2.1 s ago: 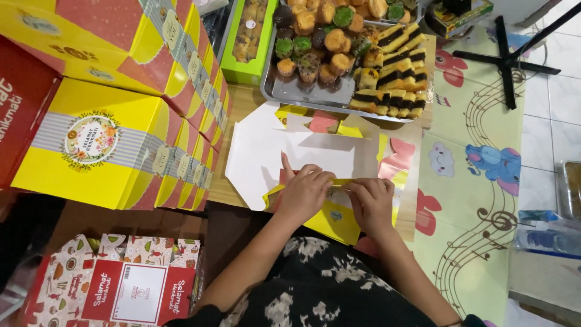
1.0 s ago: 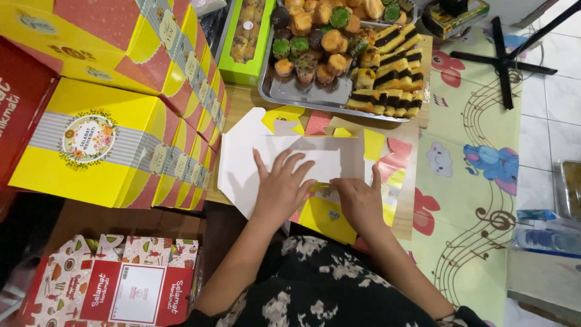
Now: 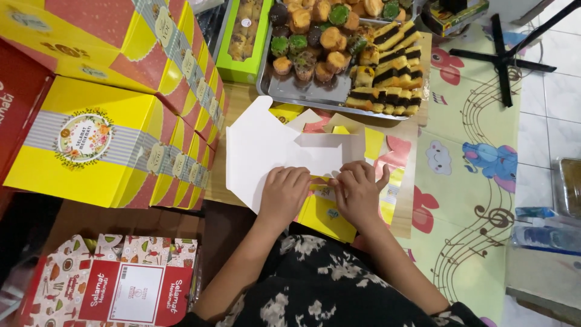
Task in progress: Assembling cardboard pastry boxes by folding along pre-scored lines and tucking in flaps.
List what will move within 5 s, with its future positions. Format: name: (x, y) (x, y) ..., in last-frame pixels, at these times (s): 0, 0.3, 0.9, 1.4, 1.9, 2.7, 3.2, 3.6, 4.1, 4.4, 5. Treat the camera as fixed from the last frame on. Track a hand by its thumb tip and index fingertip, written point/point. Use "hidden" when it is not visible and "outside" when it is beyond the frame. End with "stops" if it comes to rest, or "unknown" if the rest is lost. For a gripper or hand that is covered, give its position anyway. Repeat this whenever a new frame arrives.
yellow cardboard pastry box with white interior: (304, 156) (304, 155) (304, 156) (304, 155) (306, 155) (315, 149) (316, 162) (319, 162) (334, 143) (334, 149) (335, 150)
left hand: (310, 181)/(312, 178) (307, 184)/(312, 179) (307, 180)/(307, 178) (307, 178)/(305, 176) (318, 184)/(322, 185) (307, 198)/(316, 191) (300, 181)/(308, 177) (346, 221)/(335, 207) (295, 195)/(301, 175) (310, 183)/(313, 174) (313, 181)/(314, 178)
right hand: (333, 178)/(337, 182) (333, 179)/(336, 181) (335, 182)/(332, 177) (337, 184)/(336, 186) (335, 185)/(334, 187) (355, 178)/(365, 155) (367, 174)/(350, 168) (366, 176)/(355, 169) (344, 182)/(339, 180) (343, 181)/(341, 177) (344, 178)/(344, 177)

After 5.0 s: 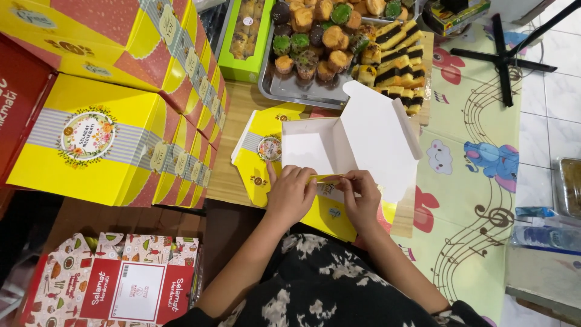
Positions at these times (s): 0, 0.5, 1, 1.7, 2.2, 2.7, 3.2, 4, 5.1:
yellow cardboard pastry box with white interior: (336, 150) (336, 149) (335, 148) (336, 147) (335, 146) (334, 146) (335, 146) (335, 146) (315, 148)
left hand: (314, 180)/(314, 177) (313, 186)/(315, 178) (313, 189)/(318, 180) (310, 183)/(318, 180) (308, 195)/(305, 191) (303, 182)/(298, 180) (308, 180)/(306, 175) (290, 169)/(274, 147) (281, 163)/(280, 142)
right hand: (345, 178)/(345, 177) (336, 181)/(336, 181) (333, 181)/(327, 174) (329, 181)/(326, 184) (325, 181)/(322, 180) (325, 180)/(323, 182) (325, 181)/(322, 183) (333, 183)/(336, 185) (342, 174)/(348, 150)

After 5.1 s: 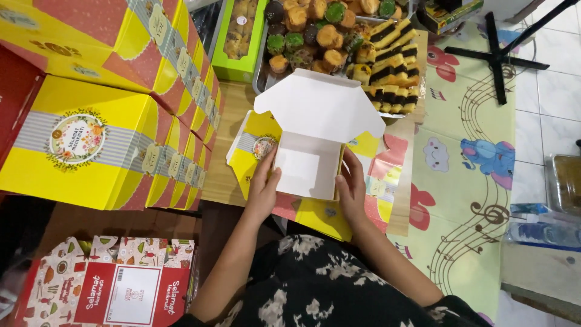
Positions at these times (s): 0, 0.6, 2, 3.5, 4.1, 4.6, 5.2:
yellow cardboard pastry box with white interior: (311, 150) (296, 153) (297, 156) (298, 165) stops
left hand: (278, 165)/(277, 144) (268, 162)/(260, 147) (259, 165)/(257, 146) (258, 164)/(212, 158) (259, 172)/(259, 148) (262, 170)/(257, 137) (270, 175)/(265, 145)
right hand: (339, 175)/(344, 151) (331, 166)/(337, 139) (338, 164)/(332, 140) (345, 155)/(336, 146) (338, 159)/(337, 142) (332, 164)/(330, 145) (332, 163)/(332, 146)

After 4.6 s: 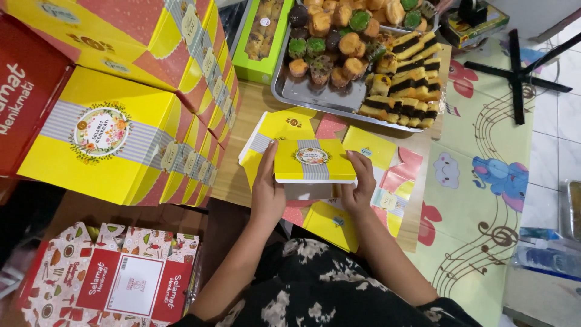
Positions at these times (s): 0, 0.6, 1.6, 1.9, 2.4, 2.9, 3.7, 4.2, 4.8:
left hand: (278, 172)/(276, 138) (284, 177)/(282, 147) (283, 183)/(284, 149) (287, 185)/(285, 148) (287, 185)/(283, 148) (282, 184)/(283, 148) (281, 182)/(281, 144) (289, 188)/(285, 148) (272, 178)/(269, 148)
right hand: (348, 171)/(348, 152) (348, 170)/(350, 153) (351, 173)/(356, 148) (342, 184)/(348, 151) stops

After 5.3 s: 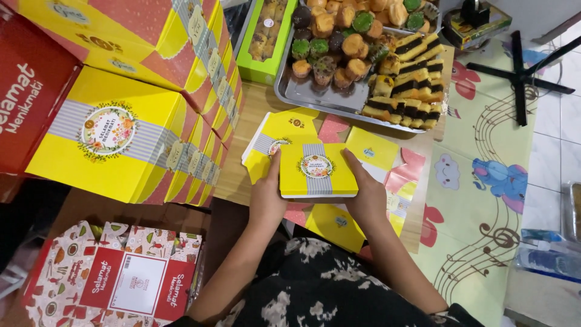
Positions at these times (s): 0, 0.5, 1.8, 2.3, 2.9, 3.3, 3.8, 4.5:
left hand: (285, 190)/(277, 151) (291, 192)/(279, 151) (286, 181)/(294, 162) (293, 205)/(288, 158) (292, 192)/(296, 167) (292, 191)/(296, 171) (290, 195)/(291, 183) (303, 206)/(274, 145)
right hand: (345, 186)/(347, 148) (345, 187)/(349, 149) (345, 179)/(345, 155) (354, 198)/(348, 160) (344, 191)/(341, 176) (344, 192)/(343, 181) (344, 193)/(343, 187) (346, 188)/(353, 163)

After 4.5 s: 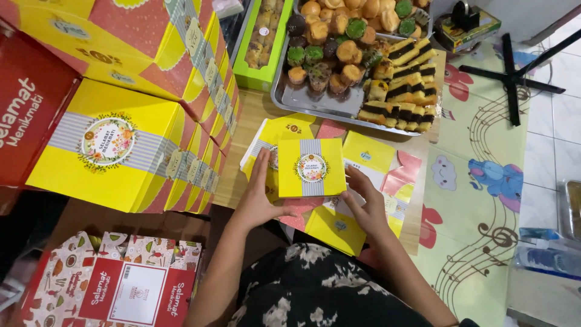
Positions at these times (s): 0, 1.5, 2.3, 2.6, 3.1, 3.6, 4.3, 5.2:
yellow cardboard pastry box with white interior: (311, 168) (45, 157) (63, 126) stops
flat yellow and pink pastry box blank: (327, 204) (327, 204) (327, 204) (327, 204) (327, 204) (327, 204) (327, 204) (326, 180)
left hand: (299, 211)/(269, 150) (114, 211)/outside (103, 177)/(5, 182) (154, 179)/(31, 221) (172, 181)/(87, 214) (289, 186)/(299, 184) (288, 176)/(260, 151) (289, 178)/(262, 156)
right hand: (342, 192)/(348, 166) (331, 180)/(335, 155) (331, 179)/(336, 155) (331, 180)/(335, 155) (330, 177)/(334, 156) (330, 177)/(333, 156) (331, 176)/(334, 156) (373, 181)/(384, 161)

